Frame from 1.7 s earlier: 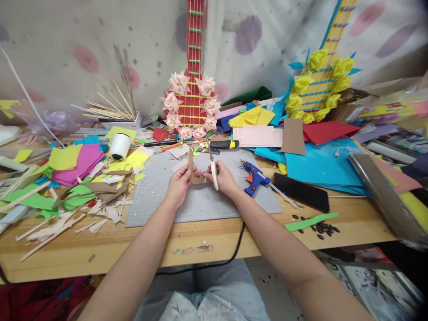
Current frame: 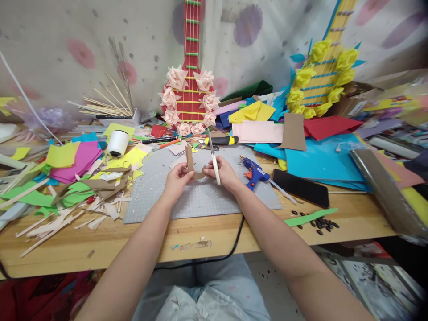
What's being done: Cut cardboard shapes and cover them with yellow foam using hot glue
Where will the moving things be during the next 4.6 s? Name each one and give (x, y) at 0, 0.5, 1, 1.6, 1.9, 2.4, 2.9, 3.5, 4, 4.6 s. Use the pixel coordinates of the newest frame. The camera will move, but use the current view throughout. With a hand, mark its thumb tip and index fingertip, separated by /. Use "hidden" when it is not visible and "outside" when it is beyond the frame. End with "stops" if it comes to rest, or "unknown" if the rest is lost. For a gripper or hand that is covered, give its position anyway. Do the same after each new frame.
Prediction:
white-handled scissors: (215, 164) (213, 166) (212, 166) (216, 163) (212, 167) (221, 159) (216, 167) (220, 175) stops
curved brown cardboard piece: (192, 171) (192, 171) (192, 171) (195, 167) (196, 176) (198, 166) (185, 159) (191, 158) (194, 161) (196, 164)
curved brown cardboard piece: hidden hidden hidden (183, 160) (180, 160) (174, 161) stops
left hand: (197, 171)/(193, 166) (195, 172)/(194, 164) (195, 173)/(195, 163) (187, 168)/(183, 160) (190, 171)/(190, 161) (196, 173)/(192, 161) (188, 164)/(185, 164) (194, 170)/(186, 161) (197, 173)/(189, 163) (198, 175)/(190, 164)
right hand: (203, 172)/(211, 165) (202, 173)/(210, 165) (202, 173)/(210, 165) (204, 169)/(211, 163) (204, 172)/(209, 166) (207, 162)/(216, 158) (206, 171)/(216, 167) (213, 185)/(223, 182) (214, 186)/(225, 185) (213, 188)/(223, 187)

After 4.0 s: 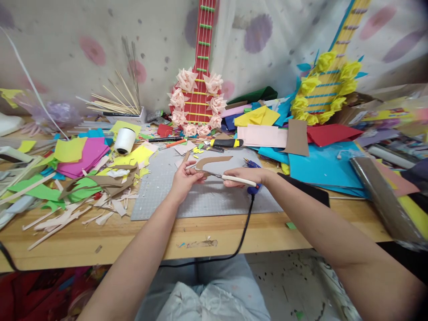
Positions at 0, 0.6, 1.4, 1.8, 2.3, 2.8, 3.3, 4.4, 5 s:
white-handled scissors: (229, 177) (228, 178) (255, 161) (233, 179) (233, 181) (232, 179) (221, 181) (224, 182) (226, 178)
curved brown cardboard piece: (203, 161) (204, 164) (199, 175) (199, 175) (199, 175) (198, 174) (195, 174) (197, 176) (199, 172)
left hand: (206, 173)/(197, 163) (206, 175)/(197, 164) (195, 164)/(192, 168) (194, 163)/(191, 167) (194, 163)/(192, 166) (191, 161)/(189, 165) (190, 161)/(187, 164) (189, 161)/(186, 166) (194, 171)/(189, 168)
right hand: (222, 187)/(232, 186) (222, 188)/(230, 188) (245, 167)/(255, 165) (228, 188)/(236, 180) (228, 191)/(240, 184) (227, 187)/(240, 182) (215, 190)/(222, 183) (218, 190)/(228, 186) (218, 187)/(230, 183)

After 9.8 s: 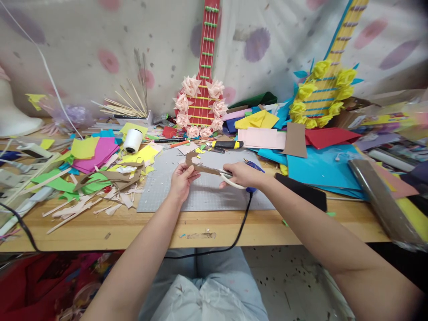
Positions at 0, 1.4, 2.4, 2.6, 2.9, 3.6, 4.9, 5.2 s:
white-handled scissors: (225, 177) (231, 175) stops
right hand: (218, 187)/(228, 179) (225, 184)/(236, 178) (227, 185)/(237, 178) (226, 183)/(236, 177) stops

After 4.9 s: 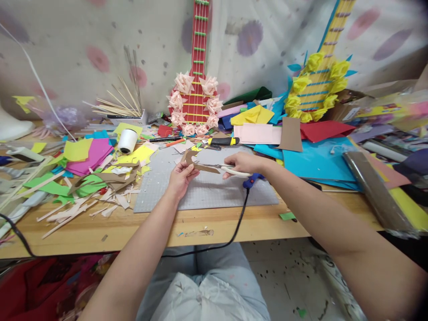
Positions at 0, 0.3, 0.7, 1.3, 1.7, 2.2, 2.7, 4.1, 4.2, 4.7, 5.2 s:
left hand: (195, 164)/(189, 166) (194, 165)/(188, 166) (194, 165)/(191, 164) (195, 165)/(193, 164) (196, 166)/(191, 166) (195, 166)/(193, 163) (196, 166)/(194, 163) (197, 166)/(196, 164) (197, 164)/(197, 163) (196, 158)/(195, 158) (192, 157)/(192, 156)
right hand: (222, 178)/(233, 171) (221, 179)/(233, 172) (221, 179)/(232, 172) (223, 179)/(231, 174) (223, 179)/(234, 172) (220, 179)/(231, 174) (223, 180)/(232, 173) (220, 178)/(232, 174) (221, 177)/(233, 173) (221, 176)/(229, 170) (213, 173)/(224, 169)

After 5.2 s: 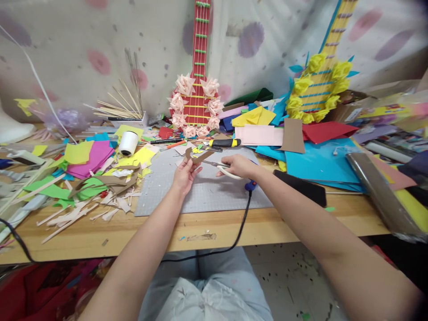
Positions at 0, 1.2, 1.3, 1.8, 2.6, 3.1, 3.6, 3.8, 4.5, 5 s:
right hand: (216, 175)/(226, 171) (217, 176)/(229, 172) (217, 176)/(229, 172) (223, 178)/(235, 171) (223, 179)/(234, 173) (219, 179)/(231, 174) (223, 177)/(236, 173) (225, 179)/(237, 174) (221, 181)/(232, 176) (219, 180)/(230, 176)

